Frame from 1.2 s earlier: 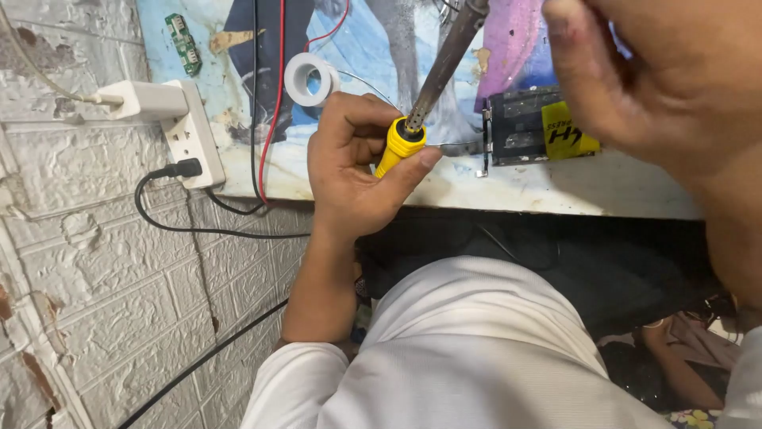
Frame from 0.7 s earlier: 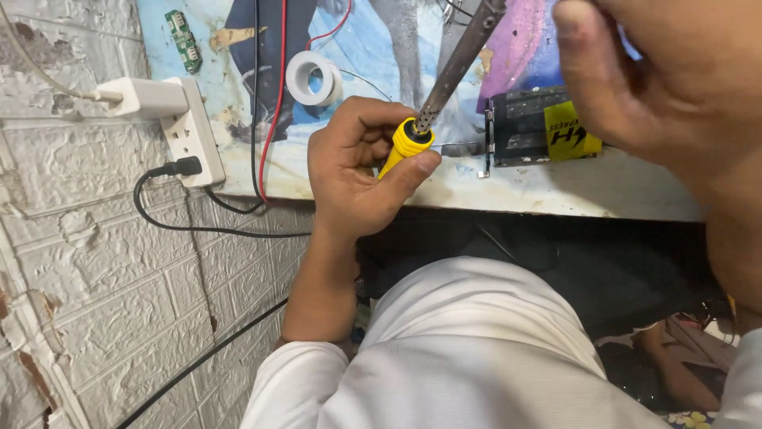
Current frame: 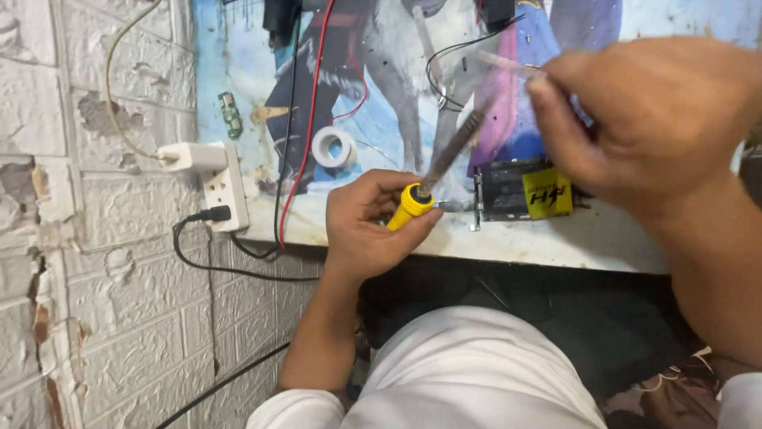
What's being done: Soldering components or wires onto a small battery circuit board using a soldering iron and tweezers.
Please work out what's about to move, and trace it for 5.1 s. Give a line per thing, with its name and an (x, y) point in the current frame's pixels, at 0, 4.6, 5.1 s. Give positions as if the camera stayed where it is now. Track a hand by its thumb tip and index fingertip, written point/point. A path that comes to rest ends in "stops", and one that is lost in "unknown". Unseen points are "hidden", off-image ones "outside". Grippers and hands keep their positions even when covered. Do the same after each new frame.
right hand: (539, 75)/(556, 90) (584, 79)/(598, 104) unknown

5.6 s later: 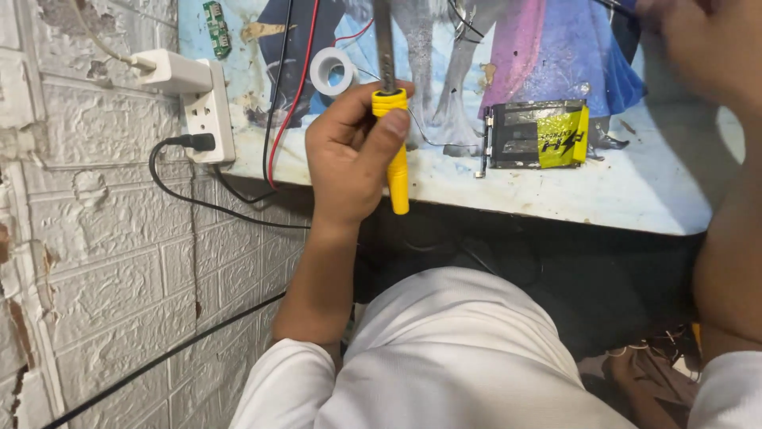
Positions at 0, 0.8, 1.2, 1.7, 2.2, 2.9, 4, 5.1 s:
yellow-handled soldering iron: (389, 102) (591, 173) (674, 173) (638, 232) (613, 249) (597, 248) (591, 247) (600, 243)
black phone battery with yellow tape: (536, 136) (536, 136) (529, 133) (529, 110) stops
thin solder wire from white spool: (443, 145) (443, 145) (443, 145) (443, 145) (467, 150) stops
left hand: (401, 115)/(404, 91) (449, 148)/(445, 125) (511, 170)/(523, 110) (437, 145)/(432, 134) (457, 141)/(452, 147) (470, 139)/(465, 147) stops
right hand: (659, 3)/(658, 14) (612, 242)/(615, 211) (679, 239)/(648, 225) (649, 291)/(652, 266) (640, 294)/(630, 265) (627, 289)/(612, 267) (620, 291)/(603, 263) (645, 282)/(627, 256)

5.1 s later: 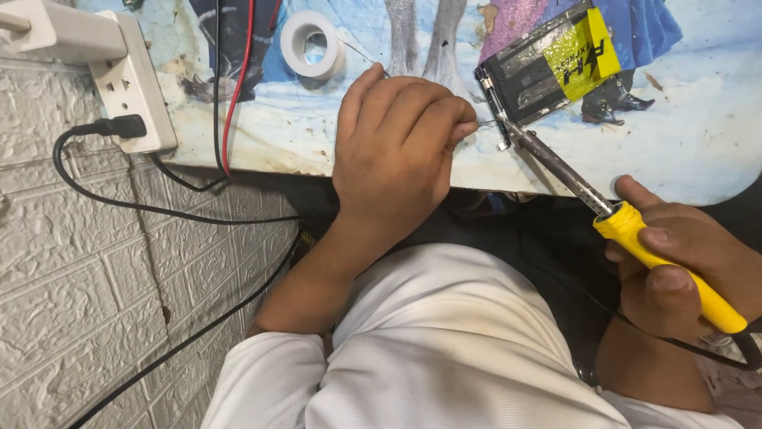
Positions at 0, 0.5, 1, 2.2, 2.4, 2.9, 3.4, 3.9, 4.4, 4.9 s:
yellow-handled soldering iron: (619, 222) (617, 224) (622, 221) (611, 225) (615, 221) (612, 222) (612, 224) (614, 228) (601, 230) (598, 231)
left hand: (470, 111)/(463, 120) (468, 112)/(462, 123) (475, 116)/(466, 124) (478, 125)/(472, 128) stops
right hand: (673, 266)/(651, 235) (662, 280)/(642, 236) (674, 269)/(651, 235) (645, 271)/(627, 248) (648, 267)/(630, 248) (640, 268)/(626, 247) (647, 272)/(626, 250) (639, 280)/(624, 257) (618, 283)/(601, 253) (608, 281)/(597, 262)

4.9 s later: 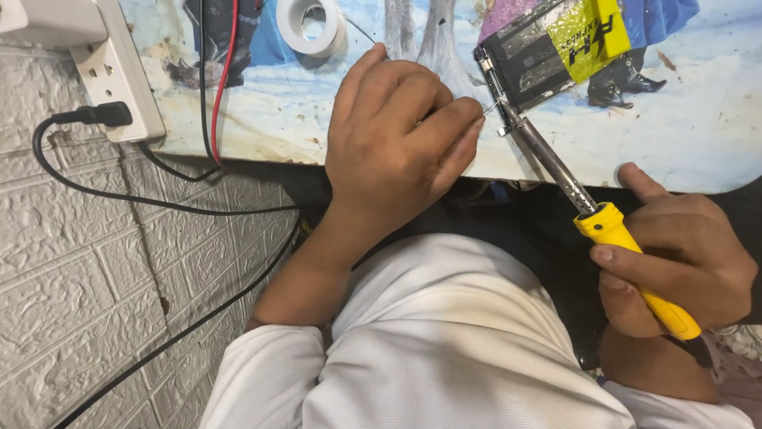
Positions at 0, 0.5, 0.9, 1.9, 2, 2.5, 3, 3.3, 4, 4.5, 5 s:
yellow-handled soldering iron: (600, 222) (592, 224) (602, 227) (590, 226) (591, 226) (587, 226) (588, 224) (590, 224) (585, 226) (628, 232) (608, 228)
right hand: (610, 274)/(599, 254) (599, 276)/(586, 257) (605, 280)/(594, 258) (597, 267)/(583, 261) (598, 266)/(584, 260) (592, 267)/(582, 262) (593, 270)/(582, 261) (591, 268)/(583, 261) (591, 263)/(580, 263) (646, 299)/(640, 255) (623, 288)/(612, 249)

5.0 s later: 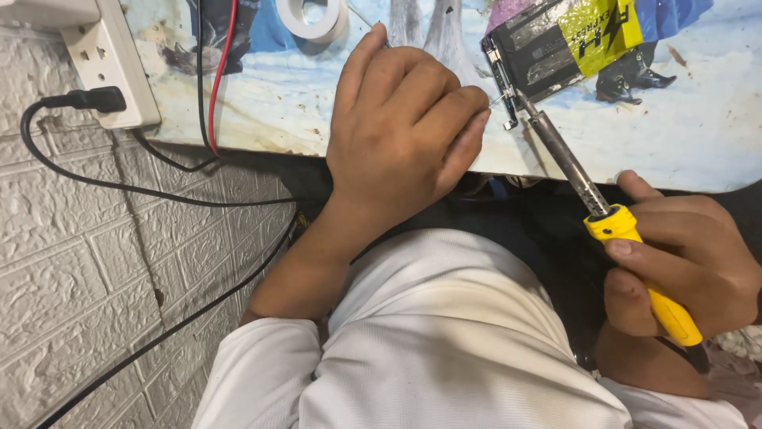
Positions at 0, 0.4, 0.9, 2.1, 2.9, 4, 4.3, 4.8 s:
yellow-handled soldering iron: (611, 224) (595, 223) (589, 224) stops
thin solder wire from white spool: (493, 104) (494, 103) (493, 102) (495, 100) (496, 101) (494, 100) (486, 100) (468, 93)
left hand: (482, 106)/(474, 107) (482, 103)/(474, 106) (482, 105)/(474, 105) (484, 101)/(477, 104) (485, 101)/(477, 102) (481, 101)/(475, 101) (472, 98)/(467, 101) (473, 96)/(466, 56)
right hand: (624, 284)/(615, 245) (606, 279)/(594, 246) (591, 278)/(584, 249) (587, 274)/(583, 243) (584, 271)/(577, 248) stops

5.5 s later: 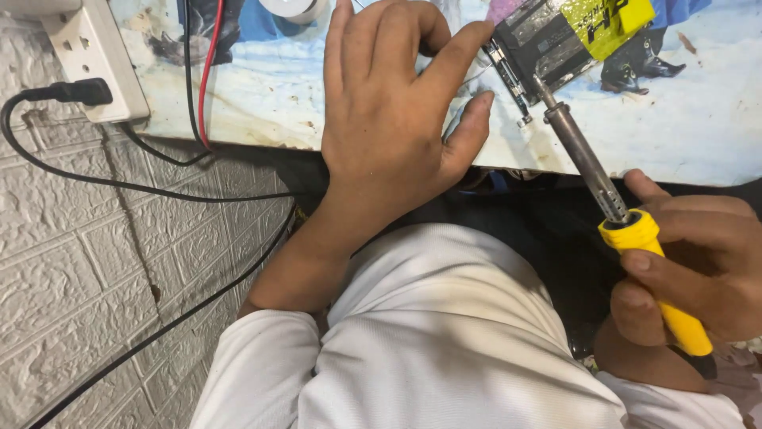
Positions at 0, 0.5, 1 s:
yellow-handled soldering iron: (630, 231) (673, 232) (675, 233)
left hand: (485, 92)/(482, 29) (503, 108)/(486, 16) unknown
right hand: (630, 294)/(637, 258) (671, 278)/(684, 252) (676, 285)/(706, 253)

